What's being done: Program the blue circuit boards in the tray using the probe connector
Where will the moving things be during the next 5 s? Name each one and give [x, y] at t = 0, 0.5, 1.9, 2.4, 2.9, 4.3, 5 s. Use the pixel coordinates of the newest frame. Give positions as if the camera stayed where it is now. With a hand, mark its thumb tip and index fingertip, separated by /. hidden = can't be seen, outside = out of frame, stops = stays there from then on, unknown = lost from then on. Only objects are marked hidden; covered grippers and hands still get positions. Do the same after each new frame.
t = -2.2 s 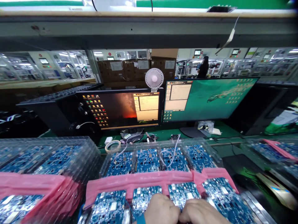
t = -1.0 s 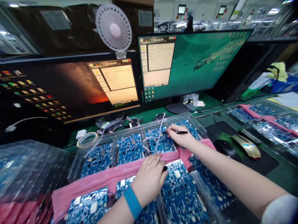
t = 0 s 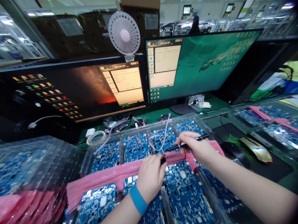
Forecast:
black marker pen: [189, 142] [182, 154] [176, 155] [173, 151] [163, 143] stops
black marker cap: [163, 161] [166, 164] [165, 164] [164, 161] [158, 155] stops
probe connector with white cable: [164, 139] [164, 139] [161, 136] [162, 135] [167, 160] [164, 161] [163, 154]
left hand: [165, 163]/[165, 157] [167, 168]/[168, 163] [165, 167]/[165, 166] [165, 165]/[164, 167] [160, 158]/[159, 159] stops
right hand: [179, 138]/[177, 144] [169, 153]/[166, 156] [159, 137]/[162, 138] [162, 130]/[166, 134] [179, 183]/[186, 190] [177, 186]/[179, 188] [238, 152]/[237, 151]

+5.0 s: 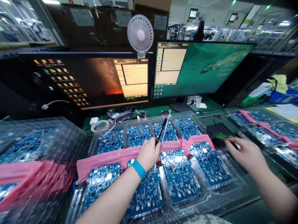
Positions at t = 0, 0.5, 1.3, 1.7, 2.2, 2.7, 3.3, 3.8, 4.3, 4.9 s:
black marker pen: [162, 131] [163, 130] [164, 129] [163, 129] [161, 130] [160, 133] [180, 150] [189, 176] [190, 154] [126, 126]
black marker cap: [156, 142] [158, 141] [158, 141] [158, 142] [155, 141] [154, 142] [164, 151] [144, 151] [124, 151] [122, 158]
probe connector with white cable: [162, 141] [162, 143] [163, 148] [163, 145] [161, 134] stops
left hand: [159, 143]/[158, 144] [160, 143]/[159, 144] [160, 144]/[159, 146] [160, 143]/[159, 144] [158, 142]/[158, 142] [157, 143]/[157, 140] [165, 155]/[167, 147] [177, 173]/[166, 167] [123, 155]/[125, 155] [120, 162]/[121, 163]
right hand: [224, 142]/[223, 142] [176, 173]/[171, 166] [174, 168]/[173, 167] [177, 171]/[171, 165] [236, 135]/[236, 134] [225, 140]/[225, 139] [192, 150]/[189, 139] [178, 170]/[166, 168] [171, 145]/[160, 145] [117, 132]/[117, 135]

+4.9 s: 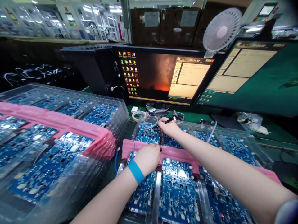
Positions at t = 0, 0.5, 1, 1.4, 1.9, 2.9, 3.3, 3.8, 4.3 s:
black marker pen: [169, 120] [164, 123] [204, 140] [200, 150] [204, 166] [154, 156] [155, 159] [166, 183] outside
black marker cap: [161, 149] [160, 149] [162, 146] [164, 148] [175, 164] [154, 143] [155, 144] [160, 157] [193, 189]
probe connector with white cable: [154, 125] [154, 125] [154, 125] [154, 125] [154, 125] [153, 123] [153, 123] [152, 138] [158, 141]
left hand: [159, 152]/[158, 154] [160, 152]/[158, 154] [164, 148]/[165, 144] [166, 151]/[165, 148] [176, 168]/[176, 161] [147, 130]/[142, 132] [146, 128]/[142, 129] [131, 152]/[128, 157] [135, 165]/[134, 170]
right hand: [159, 123]/[158, 126] [156, 125]/[156, 128] [191, 134]/[186, 138] [190, 140]/[185, 147] [187, 157]/[175, 148] [151, 162]/[152, 152] [152, 161]/[153, 154] [161, 187]/[155, 167] outside/[192, 207]

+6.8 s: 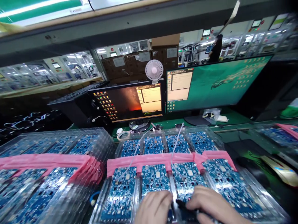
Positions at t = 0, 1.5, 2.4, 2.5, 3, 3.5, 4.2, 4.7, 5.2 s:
black marker pen: [198, 213] [217, 181] [211, 219] [211, 221] outside outside [211, 222] stops
black marker cap: [180, 203] [187, 209] [184, 218] [183, 218] hidden hidden [189, 214] stops
probe connector with white cable: [174, 149] [174, 149] [174, 149] [174, 149] [174, 148] [174, 147] [187, 147] stops
left hand: [174, 217]/[174, 199] [185, 217]/[190, 207] [182, 220]/[186, 216] [183, 221]/[186, 217] [190, 222]/[184, 211] [191, 223]/[183, 210] [188, 220]/[188, 209] stops
right hand: [196, 216]/[189, 215] [203, 172]/[198, 172] [191, 207]/[174, 197] [190, 209]/[174, 199] [189, 183]/[188, 182] [186, 177]/[185, 181] [214, 162]/[219, 171] [220, 169]/[224, 176] [219, 170]/[222, 176]

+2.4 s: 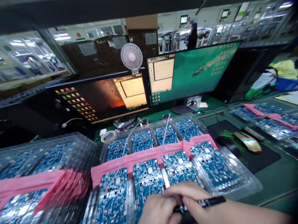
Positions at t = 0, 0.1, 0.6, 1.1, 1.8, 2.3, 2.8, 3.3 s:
black marker pen: [203, 204] [203, 206] [195, 209] [203, 209] [202, 203] stops
black marker cap: [178, 210] [177, 210] hidden hidden [183, 202] stops
probe connector with white cable: [164, 140] [164, 140] [163, 141] [163, 140] [176, 138] stops
left hand: [178, 213]/[180, 207] [178, 213]/[181, 207] [184, 210]/[178, 201] [186, 210]/[177, 199] [183, 207]/[181, 197] [183, 206]/[182, 197] [183, 207]/[182, 198] [183, 209]/[180, 199]
right hand: [184, 199]/[168, 194] [184, 202]/[167, 197] [180, 173]/[179, 172] [177, 168]/[176, 171] [200, 148]/[205, 156] [205, 153]/[209, 158] [205, 154]/[207, 158] [205, 157]/[207, 159]

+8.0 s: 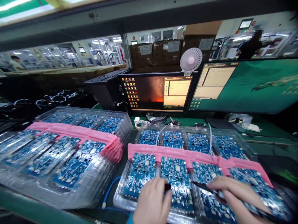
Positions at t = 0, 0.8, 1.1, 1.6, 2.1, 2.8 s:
black marker pen: [228, 198] [159, 163] [168, 164] [171, 178] [183, 199] [145, 188]
black marker cap: [168, 187] [150, 189] [150, 188] [146, 189] [159, 202] [143, 185]
left hand: [170, 193]/[168, 187] [148, 193]/[151, 192] [148, 193]/[151, 185] [147, 194]/[148, 187] [157, 206]/[159, 192] [135, 164]/[134, 169]
right hand: [212, 185]/[202, 186] [152, 162]/[150, 164] [159, 160]/[157, 164] [162, 173]/[162, 181] [163, 194]/[151, 187] [147, 206]/[148, 196]

